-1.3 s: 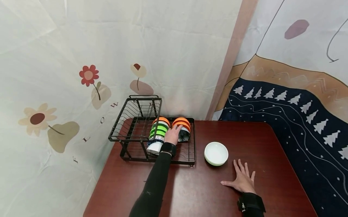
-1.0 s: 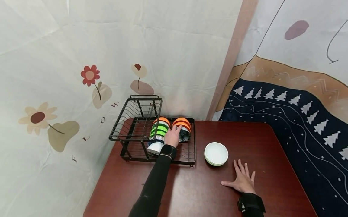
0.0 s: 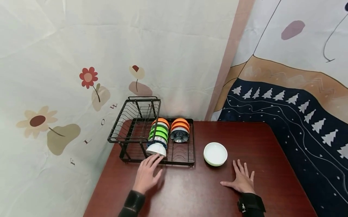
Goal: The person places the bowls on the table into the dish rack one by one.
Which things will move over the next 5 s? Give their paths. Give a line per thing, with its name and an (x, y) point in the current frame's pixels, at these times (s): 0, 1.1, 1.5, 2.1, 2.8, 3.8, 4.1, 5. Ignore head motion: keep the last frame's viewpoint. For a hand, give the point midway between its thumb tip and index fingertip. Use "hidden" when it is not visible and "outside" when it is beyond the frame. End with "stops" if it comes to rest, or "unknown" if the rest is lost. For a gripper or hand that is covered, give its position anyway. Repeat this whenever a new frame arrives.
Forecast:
white bowl: (215, 153) (215, 153) (215, 153) (214, 152) (230, 141) (198, 142) (198, 143) (194, 145)
left hand: (163, 164) (158, 178) stops
right hand: (229, 173) (230, 172) (231, 151) (228, 151) (242, 141) (209, 139) (209, 139) (204, 140)

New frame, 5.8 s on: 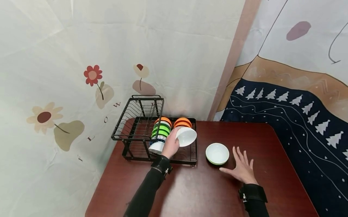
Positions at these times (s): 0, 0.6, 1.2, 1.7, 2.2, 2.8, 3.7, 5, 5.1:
white bowl: (217, 153) (217, 153) (217, 153) (217, 153) (217, 153) (217, 153) (217, 153) (227, 146) (224, 145)
left hand: (181, 134) (183, 132) (182, 134) (180, 135) (177, 147) (166, 171) (166, 176) (166, 176) unknown
right hand: (229, 159) (229, 171) unknown

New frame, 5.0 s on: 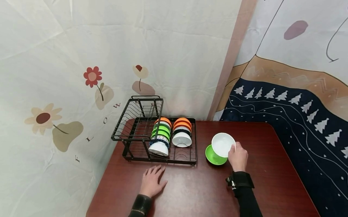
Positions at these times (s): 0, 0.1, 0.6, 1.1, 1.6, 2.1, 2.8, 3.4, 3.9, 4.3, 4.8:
white bowl: (223, 145) (220, 144) (200, 146) (200, 145) (199, 146) (196, 149) (188, 144) (185, 143) (184, 144) stops
right hand: (236, 146) (233, 145) (212, 143) (212, 144) (211, 144) (207, 146) (222, 155) (227, 169) (227, 170) unknown

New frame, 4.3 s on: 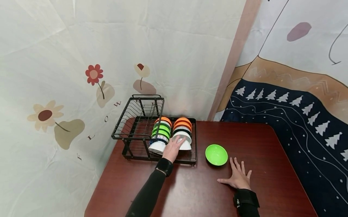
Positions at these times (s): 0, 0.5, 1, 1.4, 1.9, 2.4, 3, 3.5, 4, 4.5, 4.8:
green bowl: (216, 155) (216, 155) (216, 155) (216, 155) (216, 155) (216, 155) (216, 155) (216, 155) (218, 154) (223, 149) (221, 150)
left hand: (182, 142) (181, 142) (181, 144) (180, 144) (173, 149) (167, 170) (163, 179) stops

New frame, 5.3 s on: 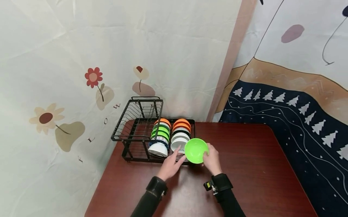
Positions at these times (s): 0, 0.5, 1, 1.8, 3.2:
green bowl: (196, 151) (188, 152) (181, 144) (184, 149) (180, 151)
left hand: (184, 153) (183, 152) (175, 143) (179, 147) (168, 155)
right hand: (207, 149) (197, 148) (212, 158) (221, 170) (221, 170)

